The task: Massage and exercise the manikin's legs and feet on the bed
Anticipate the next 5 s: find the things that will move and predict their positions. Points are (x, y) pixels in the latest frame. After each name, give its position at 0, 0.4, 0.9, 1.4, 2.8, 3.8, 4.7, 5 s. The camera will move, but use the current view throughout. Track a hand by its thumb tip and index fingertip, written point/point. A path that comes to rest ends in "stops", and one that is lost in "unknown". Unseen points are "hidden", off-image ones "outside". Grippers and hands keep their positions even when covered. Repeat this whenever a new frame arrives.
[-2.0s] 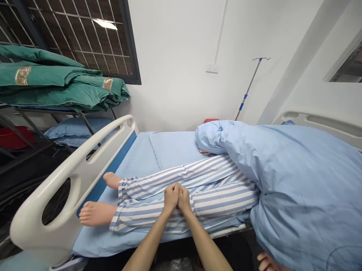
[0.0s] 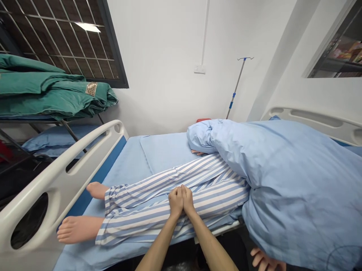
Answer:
manikin's left leg in striped pajamas: (169, 213) (166, 213) (170, 212) (169, 212) (175, 212) stops
left hand: (180, 186)/(180, 197) (178, 189)/(180, 197) (185, 186)/(187, 195) (186, 189)/(190, 195) (195, 182)/(198, 190) (202, 182)/(204, 190) (208, 183)/(209, 191) (205, 184)/(209, 190)
right hand: (182, 184)/(179, 194) (180, 188)/(179, 194) (188, 183)/(187, 193) (189, 184)/(188, 193) (198, 180)/(195, 189) (207, 179)/(203, 188) (212, 178)/(209, 188) (209, 179)/(209, 188)

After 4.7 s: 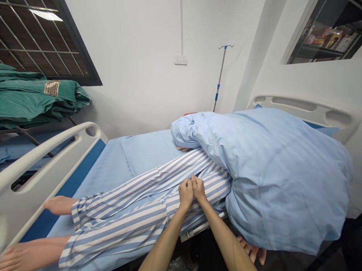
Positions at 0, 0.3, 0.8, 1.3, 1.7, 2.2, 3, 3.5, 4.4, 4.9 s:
manikin's left leg in striped pajamas: (154, 216) (154, 216) (154, 215) (155, 215) (156, 214) (158, 210) (160, 211) (158, 212) (159, 212) (155, 215)
left hand: (189, 180)/(190, 188) (187, 182)/(190, 188) (191, 179)/(192, 187) (194, 177)/(196, 184) (197, 176)/(200, 183) (199, 172)/(203, 178) (206, 171)/(208, 178) (206, 172)/(209, 179) (211, 169)/(214, 175) (178, 183)/(176, 191)
right hand: (192, 175)/(191, 185) (189, 176)/(190, 185) (193, 175)/(193, 185) (196, 173)/(197, 182) (200, 173)/(200, 181) (202, 170)/(201, 178) (210, 167)/(210, 176) (210, 167)/(208, 175) (214, 166)/(213, 173) (215, 166)/(214, 174)

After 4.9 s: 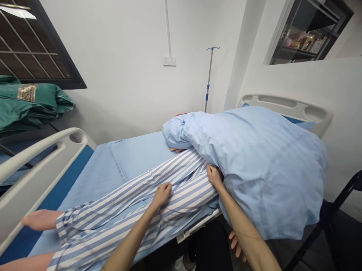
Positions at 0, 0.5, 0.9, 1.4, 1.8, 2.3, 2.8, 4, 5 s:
manikin's left leg in striped pajamas: (149, 221) (145, 224) (145, 226) (144, 226) (145, 227) (145, 225) (144, 224) (146, 224) (147, 221)
left hand: (171, 185)/(169, 193) (95, 229)/(96, 233) (97, 225)/(97, 235) (92, 231)/(99, 229) (94, 231)/(98, 232) (83, 228)/(87, 232) (89, 226)/(91, 234) (92, 232)/(98, 230) (85, 251)/(92, 240)
right hand: (208, 166)/(207, 173) (207, 167)/(207, 173) (198, 169)/(198, 176) (80, 240)/(89, 237) (87, 233)/(91, 239) (89, 228)/(92, 234) (92, 226)/(92, 233) (90, 226)/(91, 232) (80, 253)/(95, 237)

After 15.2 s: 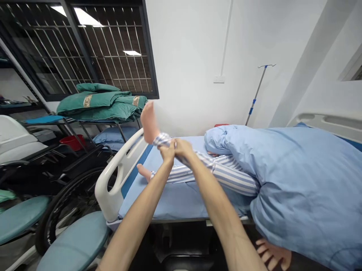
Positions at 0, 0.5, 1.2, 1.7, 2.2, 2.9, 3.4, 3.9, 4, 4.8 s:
manikin's left leg in striped pajamas: (203, 163) (212, 158) (231, 149) (199, 168) (194, 194) (193, 195) stops
manikin's right leg in striped pajamas: (184, 174) (184, 174) (184, 174) (184, 174) (184, 174) (184, 174) (184, 164) (191, 159) (193, 154) (202, 144)

